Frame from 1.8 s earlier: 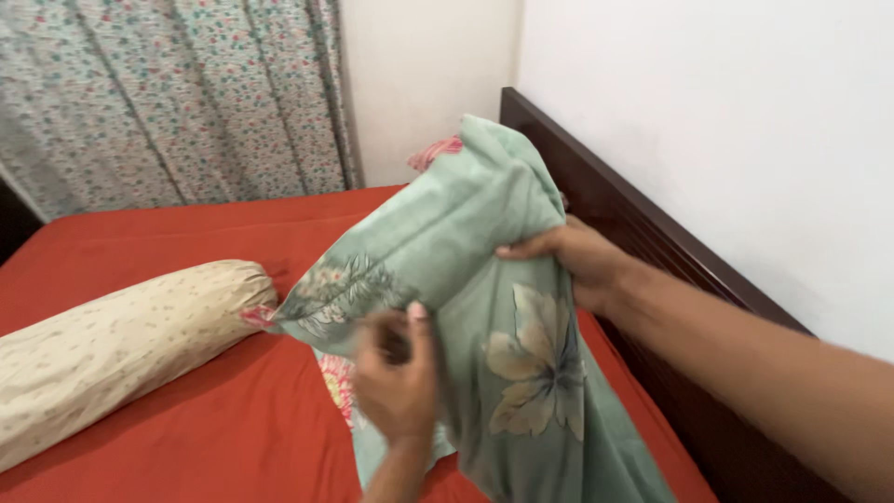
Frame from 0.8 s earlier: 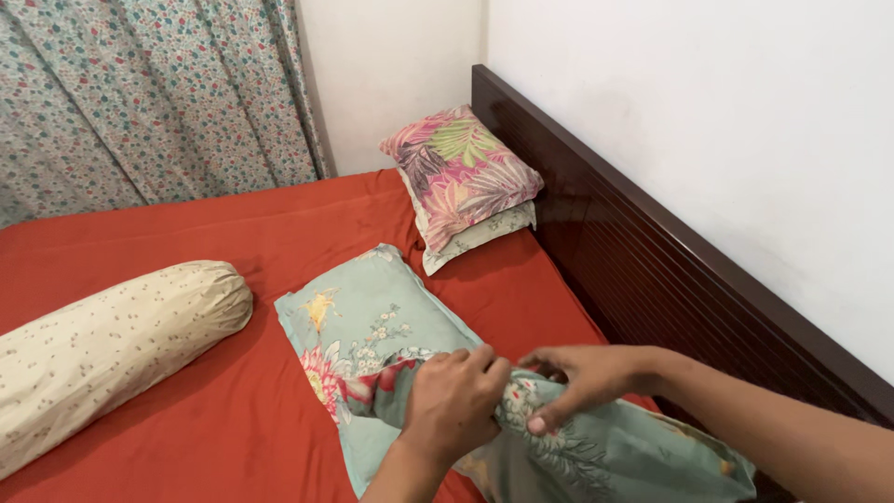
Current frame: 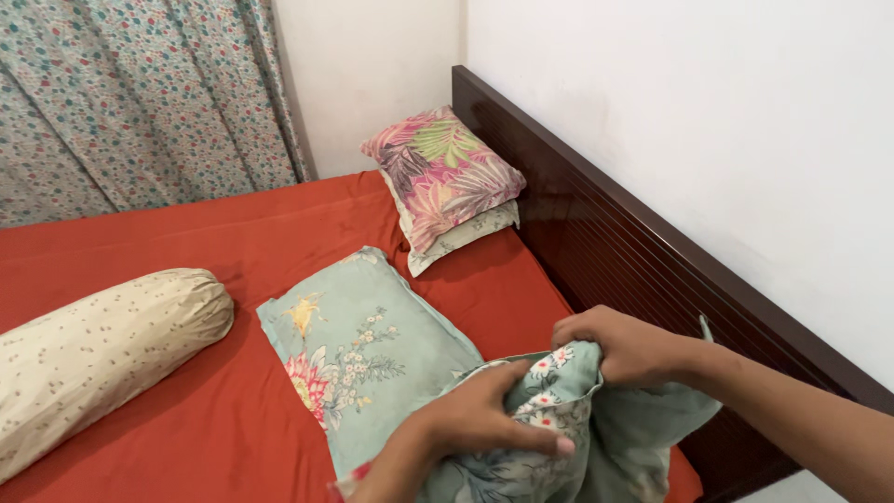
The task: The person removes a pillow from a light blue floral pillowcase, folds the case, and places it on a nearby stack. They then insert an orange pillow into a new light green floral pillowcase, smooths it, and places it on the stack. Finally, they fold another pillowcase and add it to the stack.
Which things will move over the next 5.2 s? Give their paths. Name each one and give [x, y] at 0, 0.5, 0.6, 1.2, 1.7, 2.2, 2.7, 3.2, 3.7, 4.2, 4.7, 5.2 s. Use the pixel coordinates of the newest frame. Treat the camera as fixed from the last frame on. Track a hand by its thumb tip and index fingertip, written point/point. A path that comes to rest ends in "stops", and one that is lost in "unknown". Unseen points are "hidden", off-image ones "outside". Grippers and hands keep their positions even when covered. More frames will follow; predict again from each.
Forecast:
light blue floral pillowcase: [580, 426] [583, 422] [575, 423] [542, 460] [559, 453] [573, 457] [549, 448] [560, 475] [521, 464] [527, 441] [455, 459] [428, 471]
mint green floral pillow: hidden hidden hidden [504, 377] [579, 351] [534, 351] [602, 343] [536, 346] [581, 376] [521, 308] [552, 333] [556, 374]
left hand: [559, 447]/[556, 374] outside/[495, 416] [493, 458]/[478, 400] [495, 380]/[471, 383] [433, 453]/[442, 441] [551, 435]/[514, 396] [507, 442]/[526, 421] [551, 440]/[585, 428] [541, 465]/[535, 444] [555, 396]/[501, 347] [383, 462]/[380, 447] [382, 468]/[372, 455]
right hand: [577, 386]/[561, 367] [587, 338]/[583, 331] [584, 361]/[575, 350] [515, 408]/[490, 370] [611, 330]/[595, 344] [568, 333]/[548, 344] [667, 316]/[636, 313] [525, 421]/[483, 396] [562, 390]/[553, 364] [529, 252]/[524, 242] [597, 211]/[591, 208] [646, 309]/[653, 323]

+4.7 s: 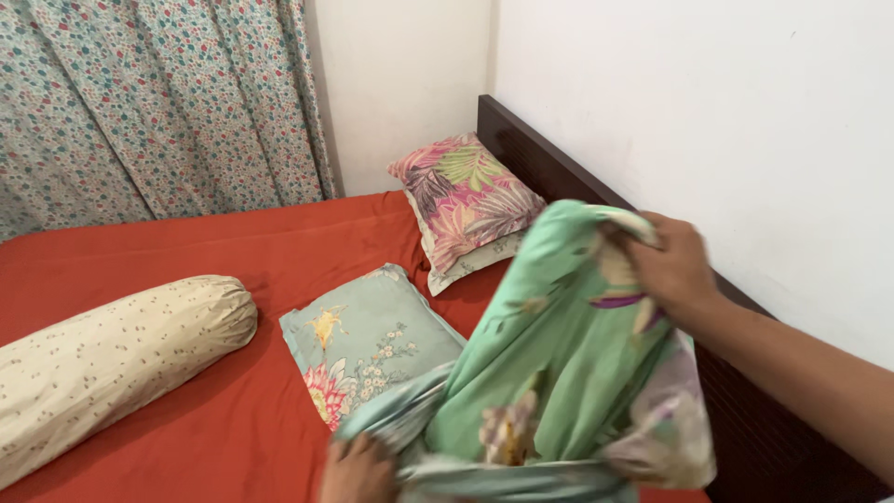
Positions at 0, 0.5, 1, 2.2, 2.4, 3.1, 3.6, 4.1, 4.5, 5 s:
light blue floral pillowcase: [461, 475] [436, 485] outside [348, 496] outside [425, 492] [410, 493] [442, 482] [370, 489] [412, 414]
mint green floral pillow: [566, 349] [564, 393] [511, 416] [540, 470] [523, 456] [498, 401] [530, 420] [552, 438] [547, 497] [526, 502]
left hand: [389, 475]/[386, 459] [390, 480]/[380, 466] outside/[432, 500] [412, 469]/[392, 466] [357, 453]/[343, 445] [376, 394]/[400, 383] [404, 389]/[437, 391] [485, 389]/[415, 392] [450, 408]/[388, 428] [379, 403]/[366, 423]
right hand: [613, 231]/[607, 228] [657, 331]/[664, 345] [491, 461]/[472, 408] [509, 453]/[469, 435] [549, 438]/[510, 417] [467, 441]/[453, 378] [460, 464]/[458, 392] [482, 376]/[472, 379] [452, 405]/[447, 415] [430, 462]/[419, 422]

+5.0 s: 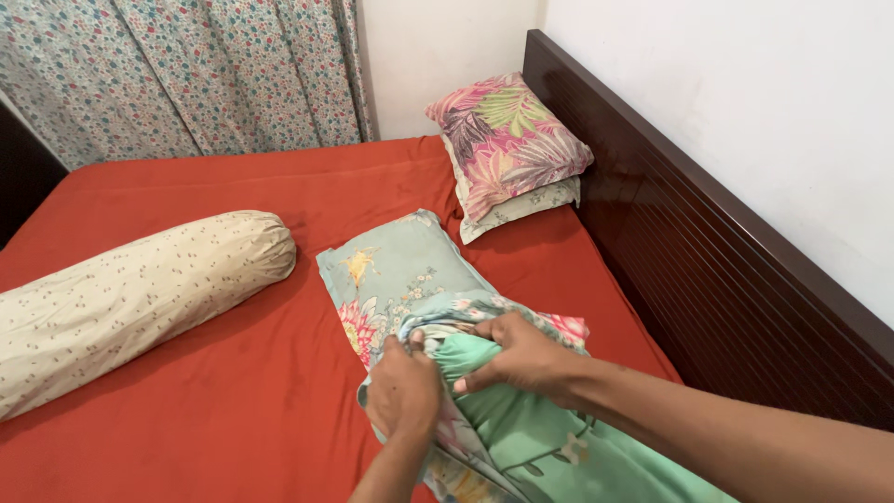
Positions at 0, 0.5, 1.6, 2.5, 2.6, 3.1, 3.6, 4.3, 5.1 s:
light blue floral pillowcase: [447, 349] [408, 351] [431, 390] [525, 331] [528, 331] [559, 312] [509, 401] [562, 385] [551, 400]
mint green floral pillow: [552, 436] [547, 416] [527, 343] [584, 441] [571, 454] [496, 458] [338, 401] [413, 412] [389, 403]
left hand: [416, 335]/[403, 353] [368, 352]/[352, 361] [474, 330]/[463, 341] [417, 392]/[430, 415] [420, 378]/[453, 403] [470, 297]/[479, 313] [490, 305]/[488, 326] [449, 434]/[453, 344] [522, 358]/[518, 344]
right hand: [462, 389]/[454, 355] [502, 390]/[480, 371] [511, 438]/[527, 354] [630, 265]/[601, 266] [639, 259]/[607, 260] [652, 286]/[625, 300] [508, 353]/[514, 328] [532, 307]/[539, 306] [519, 332]/[544, 345]

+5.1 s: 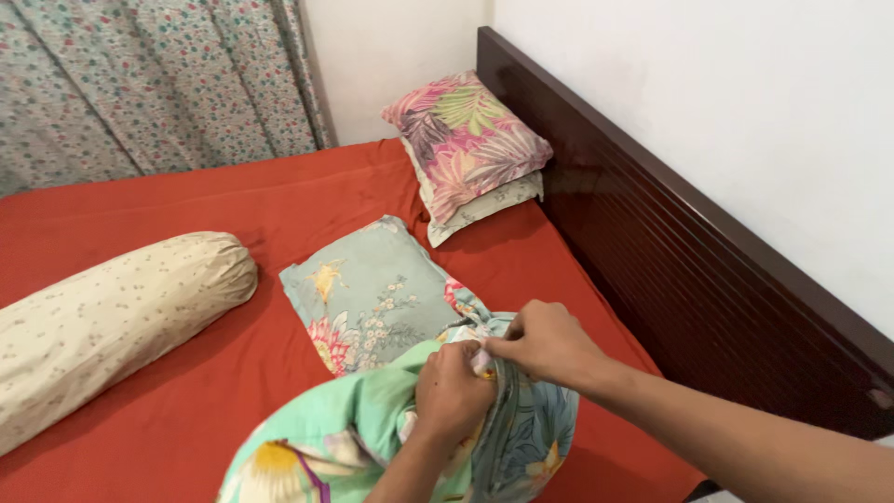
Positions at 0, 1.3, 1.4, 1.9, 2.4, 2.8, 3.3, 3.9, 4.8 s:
light blue floral pillowcase: [520, 412] [579, 401] [581, 395] [553, 405] [544, 366] [541, 311] [672, 345] [523, 329] [467, 297]
mint green floral pillow: [349, 440] [442, 401] [451, 407] [442, 441] [498, 450] [543, 421] [284, 455] [350, 458] [350, 458]
left hand: [488, 371]/[483, 357] [445, 401]/[438, 361] [475, 394]/[459, 336] [528, 394]/[505, 356] [523, 405]/[504, 375] [508, 431]/[527, 393] [382, 453]/[393, 438] [467, 313]/[455, 256] [385, 268]/[379, 251]
right hand: [483, 346]/[509, 356] [546, 316]/[545, 301] [545, 326]/[542, 305] [520, 340]/[519, 323] [549, 383]/[546, 357] [608, 313]/[607, 291] [655, 280]/[657, 272] [571, 248]/[543, 239] [545, 273]/[551, 246]

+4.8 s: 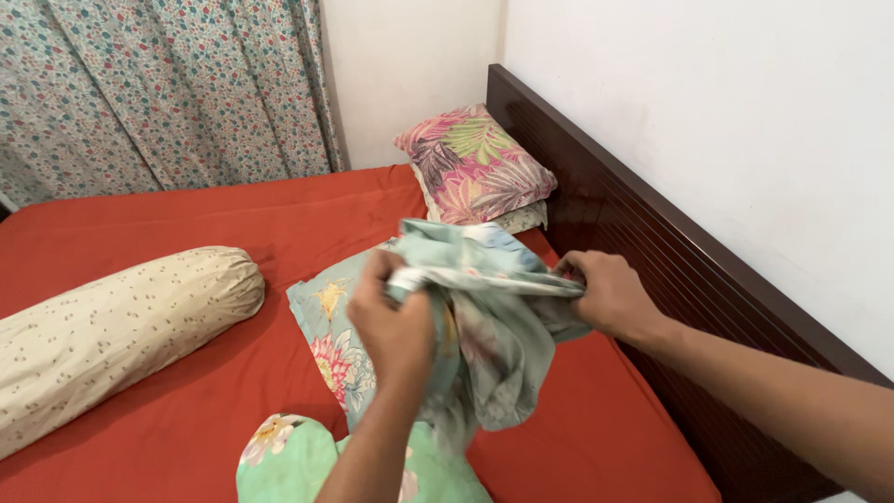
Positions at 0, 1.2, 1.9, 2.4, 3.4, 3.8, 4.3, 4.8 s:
light blue floral pillowcase: [482, 321] [472, 399] [463, 372] [509, 375] [488, 401] [467, 416] [492, 416] [443, 419]
left hand: [405, 290]/[401, 274] [381, 361]/[407, 374] [338, 324]/[384, 297] [477, 349]/[471, 349] [357, 300]/[378, 305] [301, 385]/[285, 367] [435, 414]/[435, 387] [454, 337]/[465, 342]
right hand: [559, 302]/[566, 276] [532, 446]/[515, 436] [518, 317]/[498, 329] [503, 293]/[484, 314] [559, 338]/[540, 377] [638, 340]/[631, 372] [559, 319]/[523, 344] [507, 350]/[496, 296]

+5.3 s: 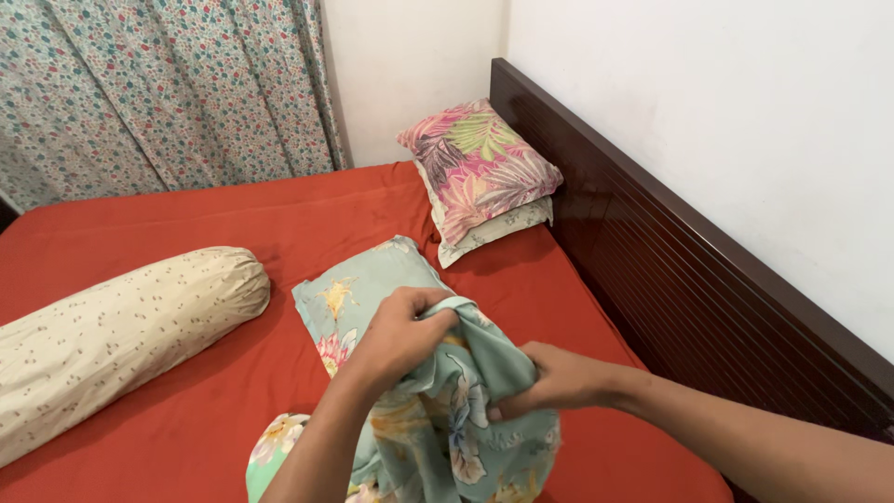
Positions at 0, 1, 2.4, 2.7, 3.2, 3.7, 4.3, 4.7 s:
light blue floral pillowcase: [454, 405] [459, 321] [510, 331] [543, 294] [558, 310] [506, 379] [516, 391] [519, 370]
left hand: [452, 318]/[466, 315] [301, 290]/[306, 275] [516, 302]/[501, 275] [449, 373]/[438, 349] [457, 297]/[455, 293] [509, 301]/[478, 288] [478, 295]/[481, 283] [488, 335]/[485, 325]
right hand: [498, 420]/[480, 399] [661, 209]/[650, 207] [510, 216]/[500, 218] [567, 75]/[553, 79] [592, 122]/[584, 103] [507, 294]/[498, 300] [505, 324]/[498, 318] [508, 254]/[496, 275]

